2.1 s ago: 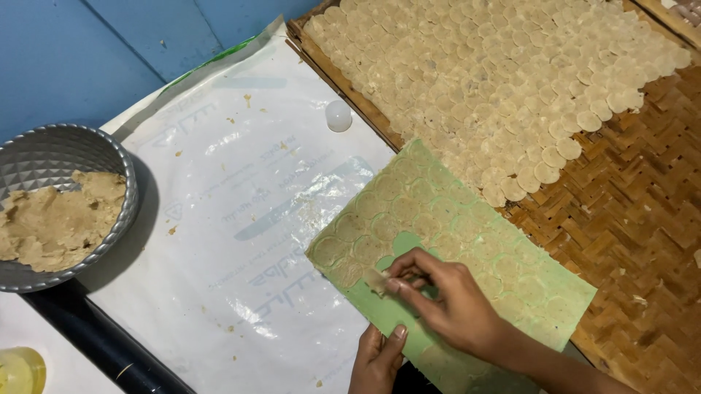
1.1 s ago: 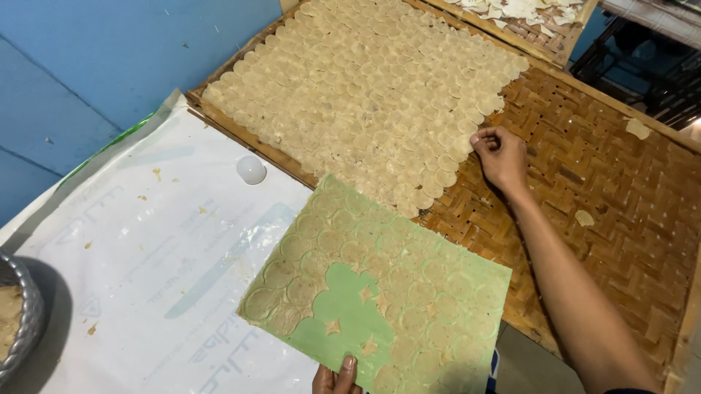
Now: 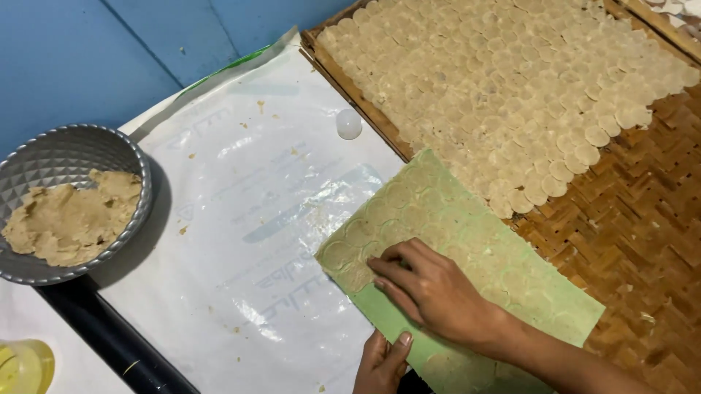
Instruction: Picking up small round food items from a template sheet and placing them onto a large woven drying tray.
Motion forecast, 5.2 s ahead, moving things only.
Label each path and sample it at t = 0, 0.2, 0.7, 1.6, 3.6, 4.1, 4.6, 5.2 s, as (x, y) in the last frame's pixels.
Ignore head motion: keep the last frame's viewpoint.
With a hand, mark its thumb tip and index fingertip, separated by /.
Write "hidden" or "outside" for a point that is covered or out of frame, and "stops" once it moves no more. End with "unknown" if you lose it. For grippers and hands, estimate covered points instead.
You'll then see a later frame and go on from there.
green template sheet: (458, 282) (456, 283) (458, 280) (455, 283) (503, 272) (529, 254) (533, 257) (540, 256)
round dough disc: hidden (349, 278) (353, 278) (438, 254) (625, 144) (633, 132) hidden hidden
round dough disc: hidden hidden hidden (379, 253) (429, 237) (456, 210) (456, 214) (468, 211)
left hand: (407, 340)/(411, 312) (406, 340)/(411, 324) (407, 339)/(415, 320) (405, 343)/(410, 326) (453, 325)/(454, 302) (478, 293)/(481, 274) (475, 292)/(483, 277) (480, 290)/(488, 279)
right hand: (377, 282)/(370, 264) (363, 284)/(360, 268) (365, 283)/(366, 276) (450, 263)/(442, 254) (632, 148)/(638, 137) (622, 160)/(628, 144) (492, 216)/(486, 196) (477, 212)/(478, 207)

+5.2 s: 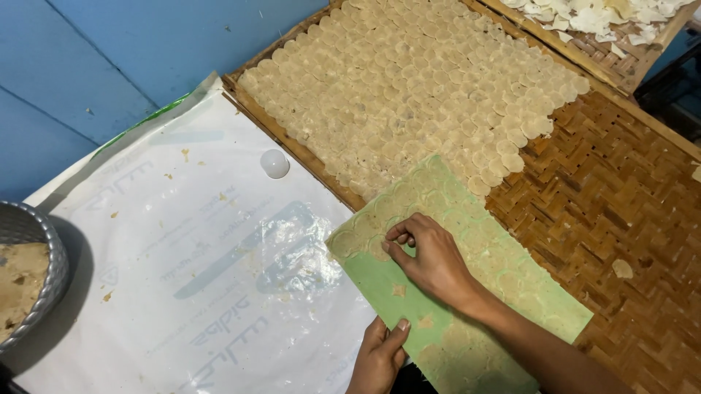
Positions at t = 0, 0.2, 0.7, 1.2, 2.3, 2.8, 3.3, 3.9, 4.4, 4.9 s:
round dough disc: (381, 248) (383, 246) (384, 249) (391, 264) (536, 150) hidden hidden hidden hidden hidden
round dough disc: hidden hidden hidden hidden (342, 246) (352, 244) (348, 243) (353, 250) (468, 199) (548, 145)
right hand: (389, 248)/(391, 242) (390, 251)/(392, 238) (388, 252)/(388, 246) (392, 271)/(389, 265) (533, 151)/(542, 139) (382, 249)/(372, 233) (357, 244)/(361, 236) (361, 257)/(359, 252) (477, 199)/(473, 196) (549, 147)/(550, 144)

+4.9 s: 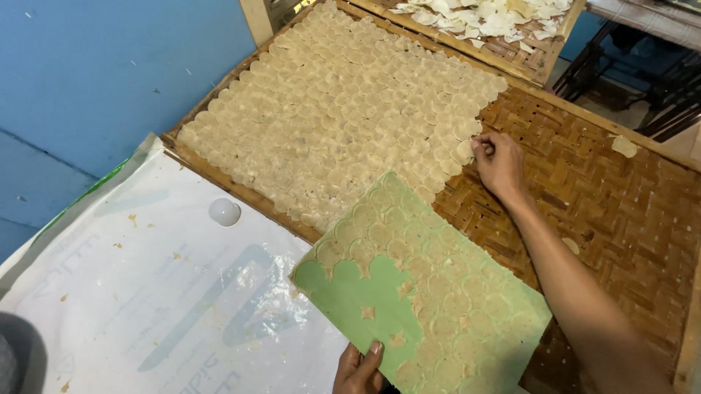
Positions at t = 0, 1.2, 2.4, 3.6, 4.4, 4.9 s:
round dough disc: (330, 253) (322, 252) (323, 252) (427, 184) (479, 132) hidden
right hand: (476, 147)/(476, 143) (332, 261)/(327, 252) (332, 260)/(329, 254) (430, 188)/(427, 182) (484, 138)/(485, 131) (444, 166)/(446, 150)

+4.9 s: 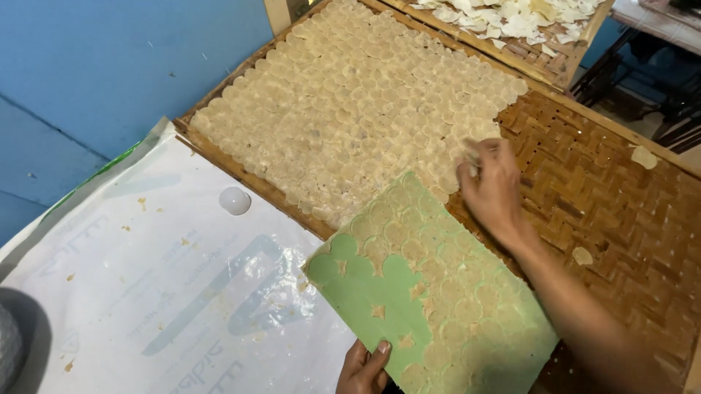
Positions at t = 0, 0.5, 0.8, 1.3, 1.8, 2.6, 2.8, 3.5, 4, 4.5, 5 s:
round dough disc: (375, 248) (374, 247) (376, 245) (387, 251) (479, 174) (502, 130) stops
right hand: (459, 166)/(462, 150) (383, 249)/(374, 240) (382, 250)/(381, 244) (398, 249)/(392, 243) (484, 173)/(482, 167) (505, 124)/(510, 119) (480, 148)/(485, 131) (386, 235)/(381, 227) (383, 258)/(381, 254) (381, 253)/(377, 239) (369, 228)/(368, 219)

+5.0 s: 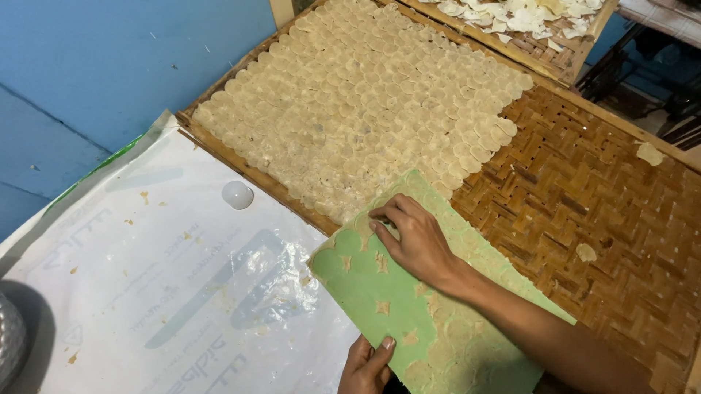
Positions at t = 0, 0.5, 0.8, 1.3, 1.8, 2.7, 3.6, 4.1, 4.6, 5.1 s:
round dough disc: (367, 223) (373, 222) (379, 233) (491, 156) (523, 111) (520, 111) (520, 111) hidden hidden hidden
round dough disc: hidden hidden hidden hidden (404, 235) (407, 230) (423, 224) (513, 140) (521, 110) (520, 108)
right hand: (375, 225)/(374, 217) (376, 225)/(375, 218) (388, 235)/(384, 227) (499, 161)/(499, 156) (518, 118)/(519, 115) (423, 224)/(415, 215) (430, 223)/(426, 218) (514, 141)/(515, 135) (521, 112)/(523, 106) (480, 142)/(482, 127)

